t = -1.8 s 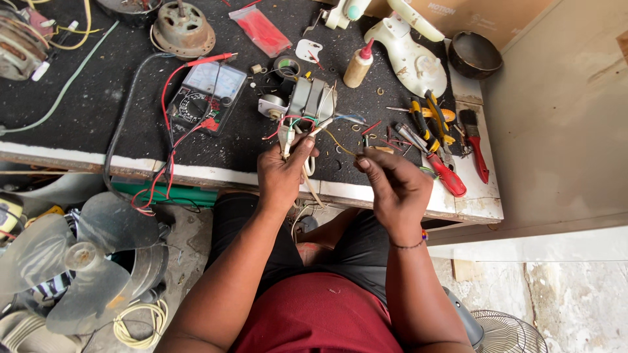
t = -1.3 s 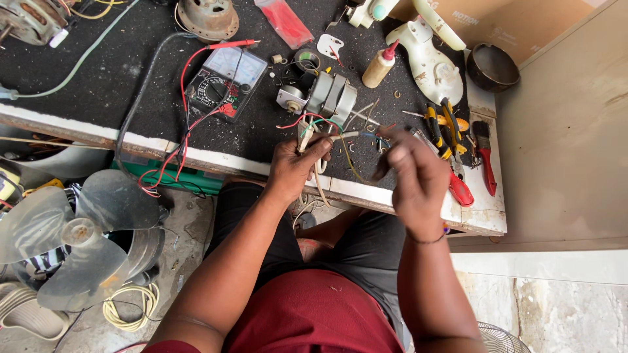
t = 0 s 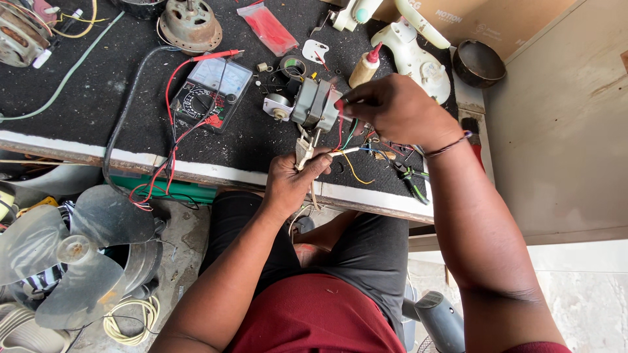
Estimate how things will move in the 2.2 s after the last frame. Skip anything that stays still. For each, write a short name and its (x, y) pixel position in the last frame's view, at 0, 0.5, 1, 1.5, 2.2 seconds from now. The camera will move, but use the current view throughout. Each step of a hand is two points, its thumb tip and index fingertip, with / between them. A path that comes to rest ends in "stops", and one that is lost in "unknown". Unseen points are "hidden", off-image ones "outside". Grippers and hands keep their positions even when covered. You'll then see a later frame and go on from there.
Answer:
white power cord with plug: (312, 188) (311, 184) (311, 182) (315, 194) (321, 198)
left hand: (328, 159)/(332, 154) (319, 153)/(324, 150) (315, 134)/(315, 128) (321, 138)/(323, 124) (300, 153)/(303, 141)
right hand: (351, 115)/(341, 109) (349, 68)/(345, 75) (374, 168)/(372, 167) (319, 161)/(322, 147) (339, 153)/(336, 144)

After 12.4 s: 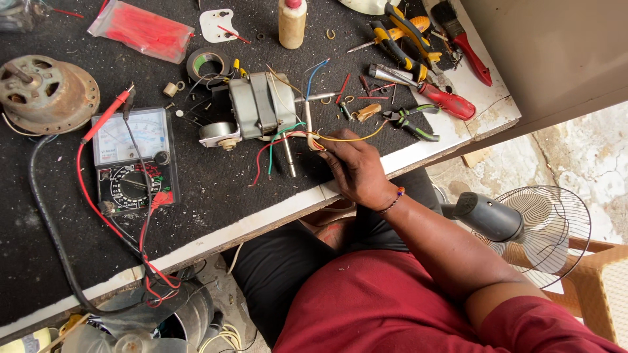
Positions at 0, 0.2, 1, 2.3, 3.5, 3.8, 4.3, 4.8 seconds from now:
white power cord with plug: (235, 258) (247, 260) (271, 302) (238, 318) (332, 224) (403, 300) (426, 311) (374, 291)
right hand: (322, 153)/(314, 146) (322, 153)/(313, 143) (331, 154)/(321, 148) (352, 145)/(353, 144) (456, 52)/(441, 59) (520, 228)/(499, 226) outside outside

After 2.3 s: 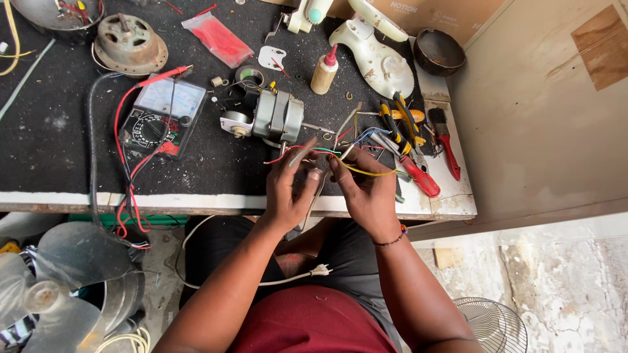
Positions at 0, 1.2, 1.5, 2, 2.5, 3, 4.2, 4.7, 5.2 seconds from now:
white power cord with plug: (182, 257) (293, 221) (323, 288) (337, 299) (303, 277) (335, 304) (390, 245) (414, 148) (428, 93)
left hand: (320, 175)/(319, 144) (302, 165)/(309, 164) (287, 235)/(257, 227) (270, 339)/(278, 321) (201, 316)/(195, 331) (297, 339)/(298, 338) (335, 222)/(343, 208) (257, 155)/(253, 165) (257, 159)/(248, 174)
right hand: (332, 164)/(333, 165) (426, 131)/(416, 132) (427, 254)/(417, 255) (526, 244)/(530, 237) (595, 243)/(602, 264) (486, 274)/(477, 281) (406, 268)/(399, 246) unknown

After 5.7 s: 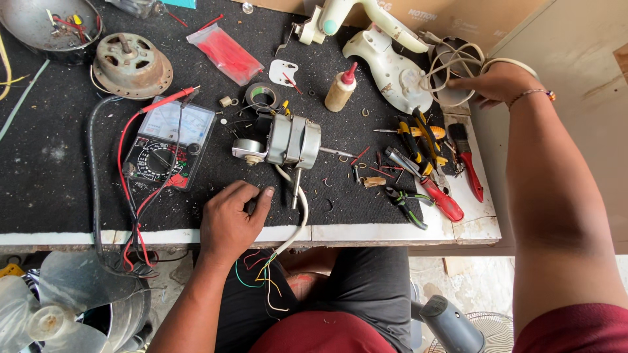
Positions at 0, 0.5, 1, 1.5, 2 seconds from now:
white power cord with plug: (461, 69) (464, 90) stops
silver fan motor with coloured wires: (289, 141) (289, 141) (286, 140) (307, 162) (340, 144)
left hand: (268, 188)/(254, 206) (269, 188)/(255, 206) (267, 186)/(259, 202) (289, 189)/(249, 165) (307, 166)/(301, 134)
right hand: (446, 85)/(477, 101) (446, 146)/(443, 143) (284, 178)/(302, 109) (303, 192)/(326, 129) (357, 202)/(439, 122)

